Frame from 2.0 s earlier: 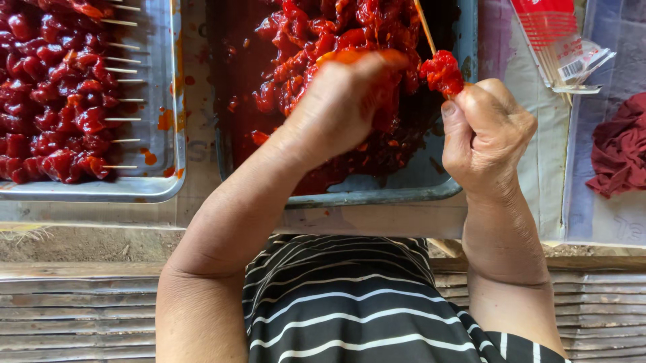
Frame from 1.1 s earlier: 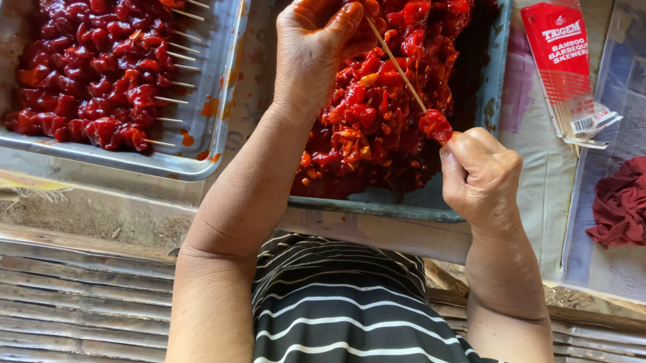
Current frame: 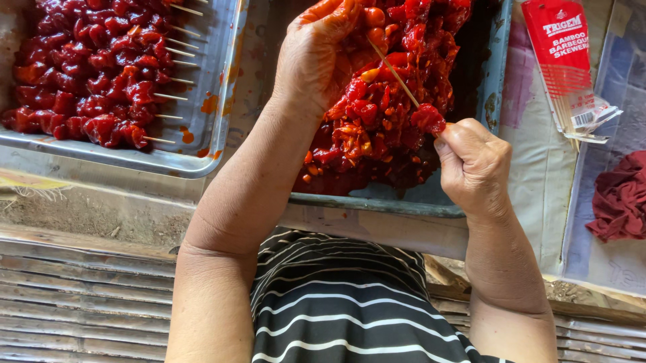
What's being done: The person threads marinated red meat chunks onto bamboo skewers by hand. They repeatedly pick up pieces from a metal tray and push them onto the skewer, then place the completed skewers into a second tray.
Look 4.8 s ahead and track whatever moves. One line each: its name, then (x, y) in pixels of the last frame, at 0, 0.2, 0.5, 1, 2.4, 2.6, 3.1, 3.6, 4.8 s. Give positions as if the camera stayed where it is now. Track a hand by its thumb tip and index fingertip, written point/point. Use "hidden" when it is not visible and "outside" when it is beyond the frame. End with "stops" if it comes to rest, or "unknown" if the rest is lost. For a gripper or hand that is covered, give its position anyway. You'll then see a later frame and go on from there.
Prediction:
bamboo skewer with meat: (409, 93) (405, 94) (403, 87) (404, 77) (460, 84) (459, 86) (455, 86) (451, 84) (399, 87)
red marinated meat chunk: (361, 33) (361, 32) (393, 58) (413, 98) (454, 86) (453, 89) (448, 88) (447, 88) (406, 107)
long red marinated meat piece: hidden hidden hidden hidden hidden hidden hidden (331, 70) (345, 21)
left hand: (346, 3)/outside (347, 2)/(365, 0) (376, 40)/(397, 33) (411, 81)/(423, 65) (365, 96)/(381, 82) (346, 116)/(365, 116) (334, 98)/(339, 92) (304, 31)/(296, 26) (339, 19)/(347, 5)
right hand: (439, 136)/(436, 129) (432, 139)/(429, 133) (426, 138)/(429, 136) (430, 133)/(434, 136) (478, 135)/(481, 137) (477, 137)/(480, 136) (475, 137)/(476, 137) (470, 137)/(475, 137) (444, 144)/(439, 139)

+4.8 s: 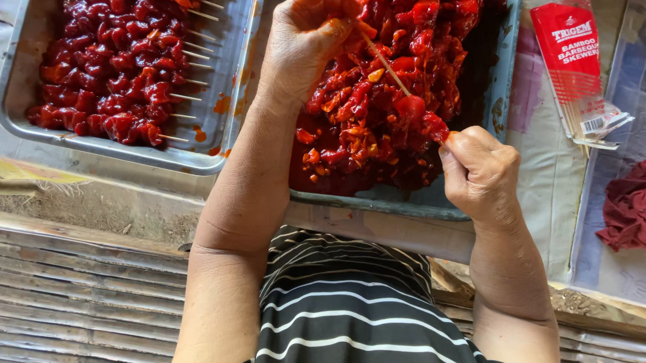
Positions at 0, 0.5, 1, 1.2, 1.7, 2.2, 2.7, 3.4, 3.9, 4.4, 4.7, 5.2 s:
bamboo skewer with meat: (403, 88) (417, 79) (399, 89) (397, 91) (386, 90) (383, 91) (383, 79) (406, 78) (405, 79) (398, 84) (396, 87) (392, 89)
red marinated meat chunk: (410, 108) (424, 101) (409, 111) (405, 111) (390, 107) (387, 107) (391, 96) (412, 94) (411, 97) (406, 102) (402, 105) (400, 107)
long red marinated meat piece: (352, 22) (343, 26) (356, 26) (356, 23) (362, 27) (357, 29) (365, 35) (375, 32) (373, 39) (366, 40) stops
left hand: (347, 20)/(355, 7) outside (338, 3)/outside (350, 2)/outside (349, 1)/(363, 8) (346, 8)/(354, 8) (356, 4)/(373, 9) (354, 15)/(380, 10) (336, 8)/outside (348, 0)/outside (354, 4)/(366, 6) (357, 11)/(373, 14)
right hand: (446, 145)/(441, 139) (456, 140)/(454, 137) (445, 145)/(444, 143) (443, 145)/(440, 140) (422, 146)/(417, 142) (419, 148)/(413, 143) (418, 141)/(417, 141) (438, 136)/(440, 136) (440, 138)/(442, 138) (438, 141)/(436, 136) (436, 143)/(432, 140) (430, 146)/(427, 143)

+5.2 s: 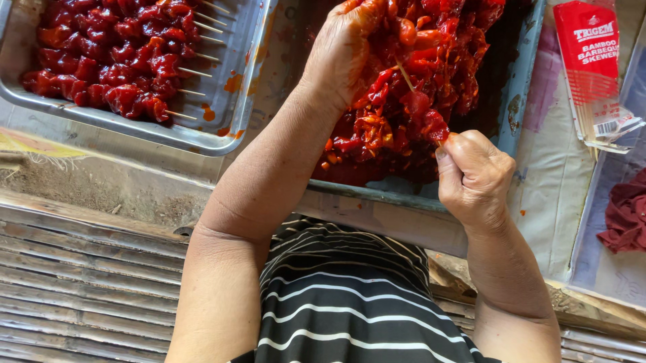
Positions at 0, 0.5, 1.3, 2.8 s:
bamboo skewer with meat: (410, 85) (410, 81) (406, 81) (433, 93)
long red marinated meat piece: (387, 30) (389, 39) (381, 38) (423, 55)
left hand: outside/(397, 4) (379, 1)/(394, 5) (393, 32)/(400, 9) (436, 81)/(435, 43)

